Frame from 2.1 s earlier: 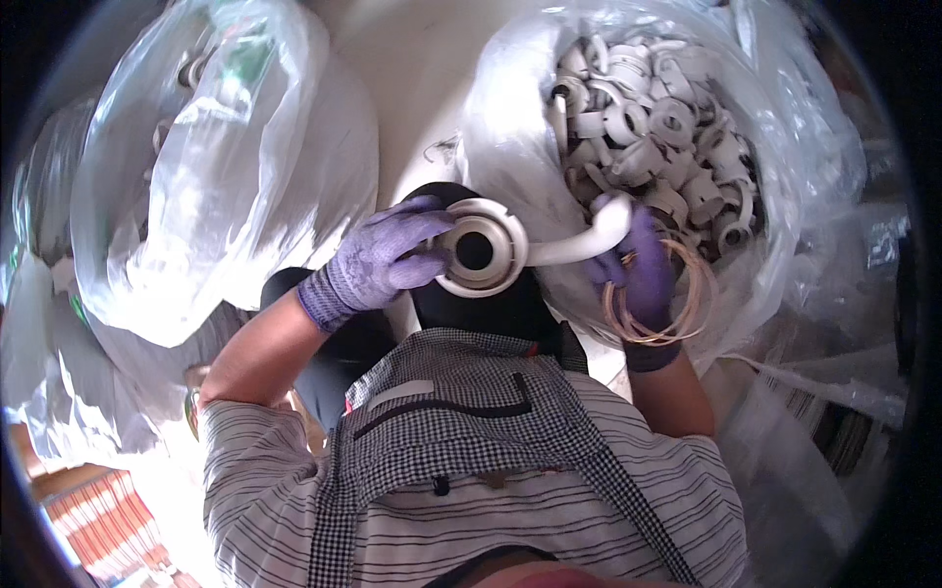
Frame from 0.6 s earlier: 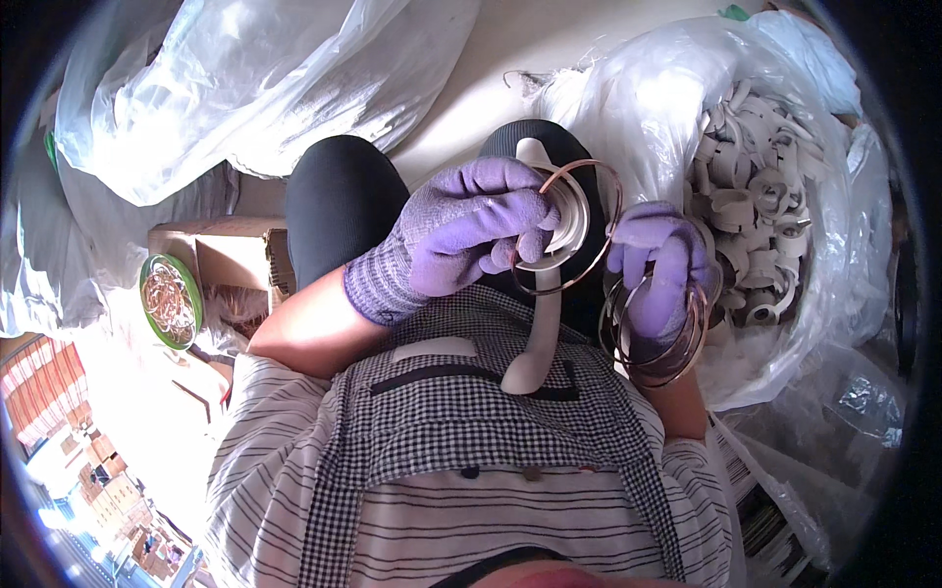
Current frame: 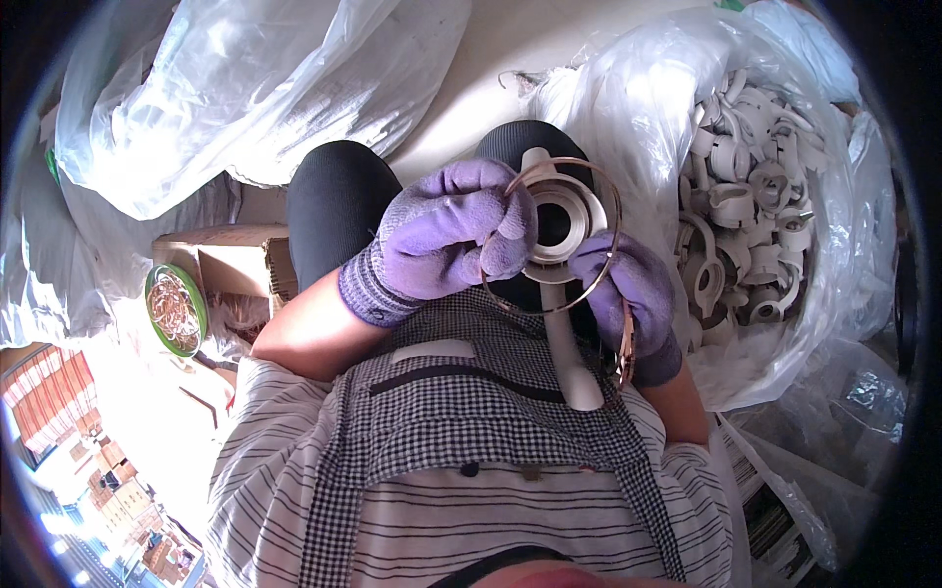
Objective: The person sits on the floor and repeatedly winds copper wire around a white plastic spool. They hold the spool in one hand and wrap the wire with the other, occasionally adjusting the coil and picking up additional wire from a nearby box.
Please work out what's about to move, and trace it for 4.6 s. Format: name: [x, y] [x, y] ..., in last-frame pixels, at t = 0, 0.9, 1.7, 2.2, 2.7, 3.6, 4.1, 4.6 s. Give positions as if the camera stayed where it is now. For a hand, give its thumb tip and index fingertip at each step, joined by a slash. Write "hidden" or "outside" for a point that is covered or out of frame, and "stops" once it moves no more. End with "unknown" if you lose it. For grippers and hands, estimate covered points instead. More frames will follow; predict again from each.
bunch of copper rings: [626, 341] [651, 350] [646, 346] [651, 347] [672, 359] [584, 283] [581, 283] [574, 282]
copper ring: [552, 235] [575, 243] [590, 257] [598, 262] [570, 258] [550, 221] [543, 230] [542, 231]
left hand: [481, 196]/[504, 231] [493, 179]/[526, 208] [470, 175]/[553, 209] [485, 263]/[548, 225] [517, 227]/[540, 193] [519, 190]/[525, 172] [501, 194]/[518, 179] [503, 213]/[529, 168]
right hand: [575, 273]/[586, 264] [631, 254]/[635, 230] [642, 257]/[656, 241] [653, 271]/[661, 254] [694, 253]/[689, 216] [577, 246]/[593, 172] [554, 274]/[580, 181] [562, 280]/[582, 184]

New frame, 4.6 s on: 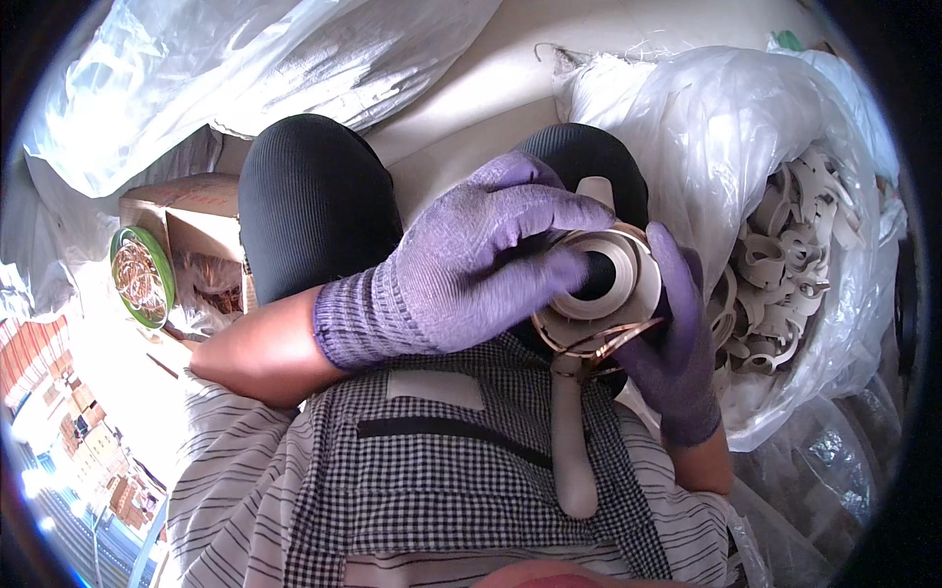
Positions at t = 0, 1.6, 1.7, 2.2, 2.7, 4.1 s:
white plastic collar with handle: [593, 287] [583, 283] [586, 281] [596, 278] [588, 261] [604, 221]
bunch of copper rings: [611, 345] [610, 346] [608, 348] [634, 346] [614, 319] [623, 232]
copper ring: [596, 290] [584, 277] [586, 276] [591, 280] [451, 315] hidden
left hand: [563, 269]/[610, 218] [549, 341]/[592, 214] [555, 335]/[600, 211] [551, 328]/[549, 219] [370, 249]/[440, 216] [99, 360]/[97, 357]
right hand: [598, 340]/[645, 228] [583, 340]/[630, 224] [586, 329]/[629, 220] [608, 316]/[655, 217] [627, 276]/[650, 206] [651, 215]/[646, 190]

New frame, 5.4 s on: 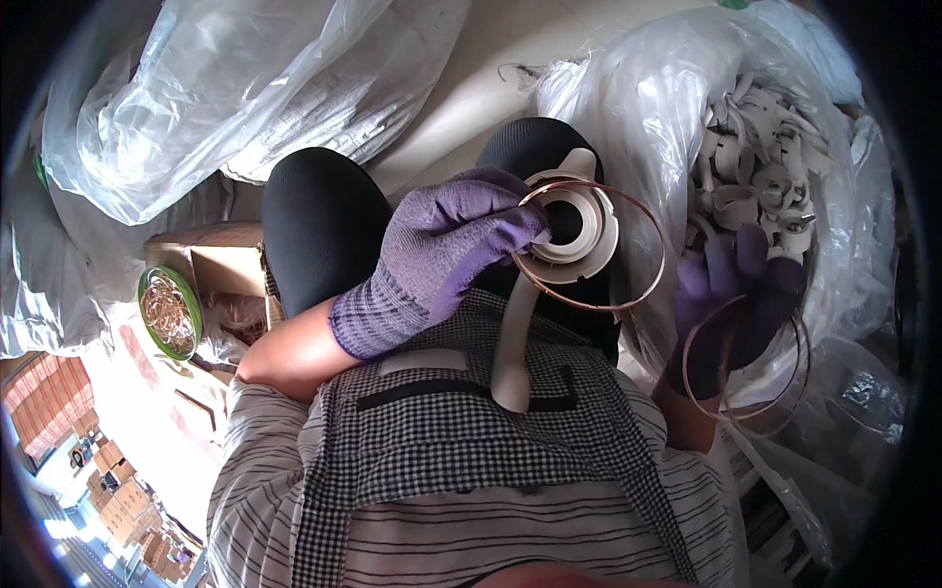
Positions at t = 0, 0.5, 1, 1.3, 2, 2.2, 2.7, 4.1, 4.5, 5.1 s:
white plastic collar with handle: [564, 232] [566, 234] [564, 232] [560, 233] [577, 223] [596, 216] [611, 194] [561, 232] [559, 233] [559, 225]
bunch of copper rings: [746, 360] [654, 351] [646, 342] [646, 328] [600, 295] hidden hidden [645, 297] [644, 295] [625, 303]
copper ring: [589, 245] [590, 242] [580, 240] [546, 249] [599, 201] [610, 190] hidden [566, 230] stops
left hand: [513, 238]/[532, 225] [516, 226]/[537, 226] [500, 222]/[527, 216] [517, 217]/[539, 214] [550, 234]/[558, 195] [576, 195]/[575, 173] [590, 173]/[583, 155] [513, 220]/[513, 174] [518, 193]/[528, 167] [524, 191]/[542, 167]
right hand: [785, 287]/[784, 253] [647, 265]/[651, 206] [662, 251]/[636, 205] [614, 268]/[615, 231] [617, 222]/[627, 171] [627, 178]/[624, 135] [631, 177]/[629, 145] [605, 230]/[606, 205] [605, 229]/[610, 188] [579, 277]/[608, 195]

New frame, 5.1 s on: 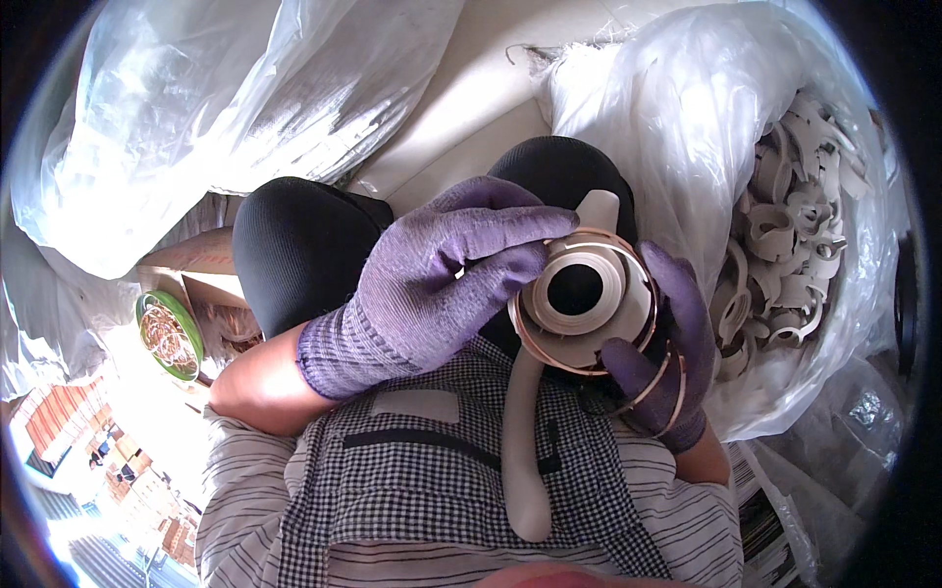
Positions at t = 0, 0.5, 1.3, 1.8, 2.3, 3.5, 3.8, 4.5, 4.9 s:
white plastic collar with handle: [580, 300] [580, 303] [584, 291] [588, 292] [592, 286] [647, 327] [640, 368] hidden hidden
bunch of copper rings: [645, 390] [643, 388] [631, 358] [630, 360] [641, 337] [629, 397] [624, 393] [758, 351] [706, 313]
copper ring: [586, 301] [584, 306] [587, 287] [591, 288] [592, 279] [651, 307] [652, 351] hidden hidden
left hand: [539, 275]/[564, 222] [535, 310]/[575, 225] [526, 343]/[581, 222] [548, 330]/[593, 227] [553, 335]/[587, 221] [559, 481]/[587, 442] [570, 429]/[612, 421] unknown
right hand: [597, 355]/[641, 248] [581, 362]/[630, 253] [580, 347]/[623, 235] [584, 337]/[627, 230] [580, 336]/[627, 214] [646, 313]/[713, 278] [653, 306]/[687, 272] [771, 331]/[791, 303] [707, 303]/[741, 275]

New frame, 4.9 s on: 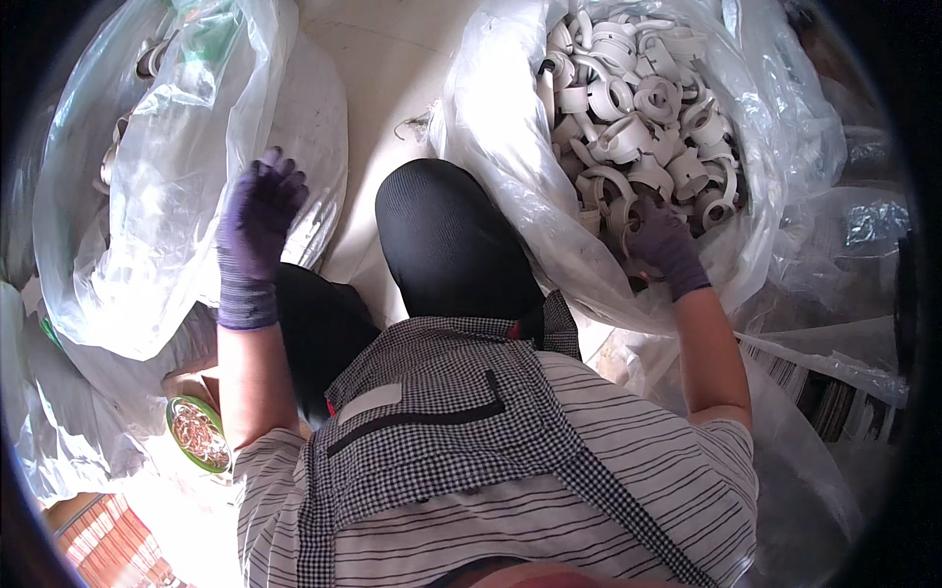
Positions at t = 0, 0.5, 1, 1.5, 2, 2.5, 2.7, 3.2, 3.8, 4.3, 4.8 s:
white plastic collar with handle: [636, 235] [685, 168] [451, 224] [403, 173] [433, 255] [429, 253] [423, 255] [425, 254] [419, 254] [418, 233] [422, 247]
bunch of copper rings: [633, 243] [742, 220] [520, 145] [487, 187] [480, 220] [457, 229] [453, 233] [686, 259] [562, 299] [526, 277] [508, 280]
copper ring: hidden hidden hidden hidden hidden hidden hidden [449, 236] [450, 225] [405, 207] [415, 243]
left hand: [247, 175]/[276, 154] [318, 228]/[307, 187] [468, 365]/[489, 346] [383, 245]/[381, 197] [449, 301]/[427, 234] [438, 281]/[439, 253] [414, 272]/[420, 250] [387, 263]/[406, 252] [384, 260]/[403, 243] [457, 316]/[455, 284] [384, 261]/[410, 233]
right hand: [627, 232]/[645, 194] [696, 199]/[706, 140] [443, 181]/[460, 195] [411, 164]/[411, 109] [432, 183]/[429, 150] [455, 185]/[433, 149] [470, 183]/[442, 150] [732, 185]/[771, 184] [500, 228]/[485, 177] [480, 224]/[457, 170] [472, 232]/[450, 193]

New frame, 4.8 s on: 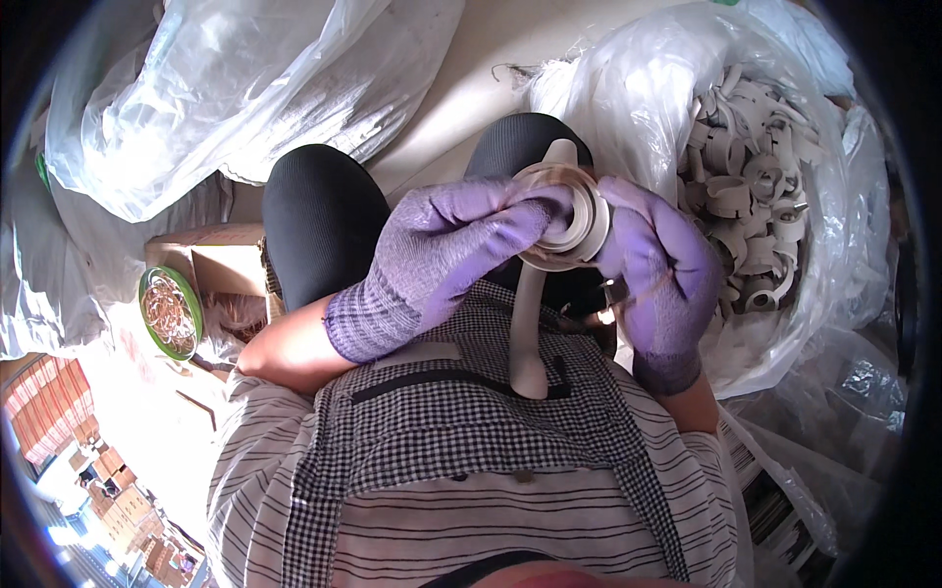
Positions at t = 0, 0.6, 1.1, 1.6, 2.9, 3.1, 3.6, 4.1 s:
white plastic collar with handle: [559, 220] [555, 219] [556, 221] [557, 221] [553, 191] [549, 199] stops
bunch of copper rings: [630, 298] [600, 261] [613, 283] [624, 300] [589, 236] [580, 257] [580, 251] [576, 249]
copper ring: [559, 215] [560, 216] [558, 219] [560, 221] [558, 183] [553, 197] stops
left hand: [521, 219]/[550, 198] [524, 176]/[523, 159] [514, 176]/[525, 159] [517, 169]/[526, 154] [507, 180]/[507, 155] [502, 185]/[510, 158] [504, 187]/[520, 154] [502, 187]/[524, 153]
right hand: [616, 231]/[609, 178] [606, 208]/[611, 182] [608, 215]/[610, 191] [617, 216]/[613, 199] [593, 184]/[596, 130] [582, 215]/[596, 145] [571, 232]/[599, 154] [554, 248]/[598, 163]

